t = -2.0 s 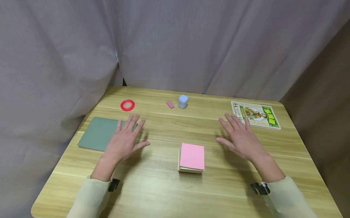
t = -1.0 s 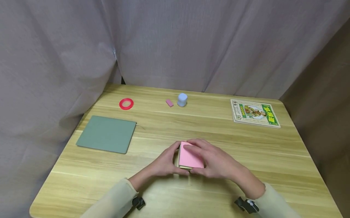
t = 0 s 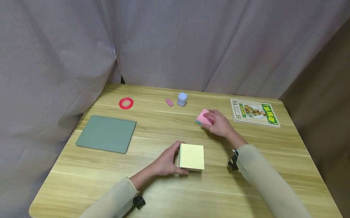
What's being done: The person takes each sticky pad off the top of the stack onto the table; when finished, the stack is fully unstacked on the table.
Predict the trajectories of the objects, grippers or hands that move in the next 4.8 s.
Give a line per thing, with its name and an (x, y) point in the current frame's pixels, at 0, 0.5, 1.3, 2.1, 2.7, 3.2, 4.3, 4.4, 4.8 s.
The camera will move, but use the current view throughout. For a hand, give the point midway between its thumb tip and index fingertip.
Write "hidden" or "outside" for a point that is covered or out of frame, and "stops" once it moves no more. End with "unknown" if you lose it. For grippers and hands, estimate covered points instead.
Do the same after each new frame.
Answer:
yellow sticky note pad: (192, 156) (192, 156) (192, 156) (206, 144) (226, 129) stops
green sticky note pad: hidden hidden hidden (191, 157) (191, 157) (191, 157) (191, 156) (192, 156) (195, 136)
right hand: (208, 120) (209, 120) (194, 153) (208, 147) (228, 131) (228, 131) (192, 160) (193, 160) (196, 139)

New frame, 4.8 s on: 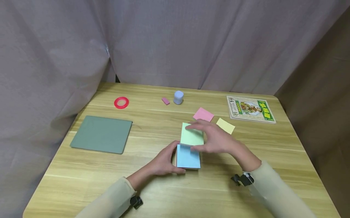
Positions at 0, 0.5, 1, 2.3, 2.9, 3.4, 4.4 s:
green sticky note pad: (192, 134) (183, 116) (179, 117) stops
blue sticky note pad: (189, 157) (189, 157) (189, 157) (189, 156) (213, 144) (246, 140) (246, 141)
right hand: (194, 138) (185, 119) (181, 120) (190, 159) (214, 145) (247, 140) (237, 137)

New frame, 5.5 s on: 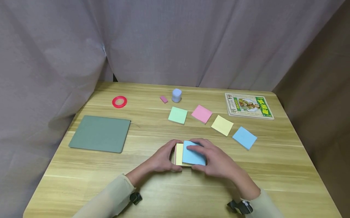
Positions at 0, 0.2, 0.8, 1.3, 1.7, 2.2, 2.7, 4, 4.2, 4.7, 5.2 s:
blue sticky note pad: (194, 154) (211, 151) (238, 158) (239, 158) (239, 157) stops
yellow sticky note pad: (180, 155) (180, 155) (180, 155) (180, 155) (180, 155) (186, 154) (200, 147) (216, 145) stops
pink sticky note pad: hidden hidden hidden hidden hidden hidden (186, 155) (186, 155) (186, 155) (186, 155) (196, 135)
right hand: (195, 156) (212, 153) (238, 160) (238, 158) (219, 151) (187, 156) (200, 148) (208, 144) (194, 153) (188, 157) (198, 138)

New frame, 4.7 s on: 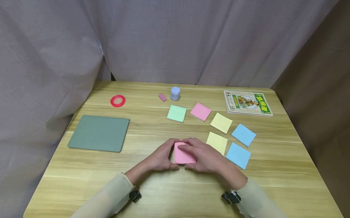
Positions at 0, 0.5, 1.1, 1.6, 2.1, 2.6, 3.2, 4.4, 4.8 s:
pink sticky note pad: (185, 153) (195, 133) (193, 130) stops
pink sticky note pad: hidden (185, 154) (185, 154) (185, 154) (185, 153) (193, 146) (212, 98) stops
right hand: (187, 156) (197, 136) (196, 132) (195, 133) (189, 157) (198, 149) (215, 101) (206, 112) (192, 156)

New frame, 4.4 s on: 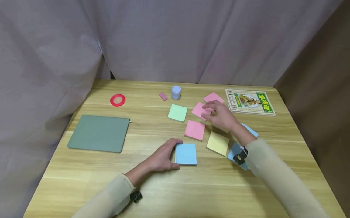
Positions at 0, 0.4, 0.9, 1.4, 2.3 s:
blue sticky note pad: (186, 154) (186, 154) (186, 154) (221, 136) (270, 132)
right hand: (208, 112) (193, 156) (192, 158) (225, 140) (271, 134)

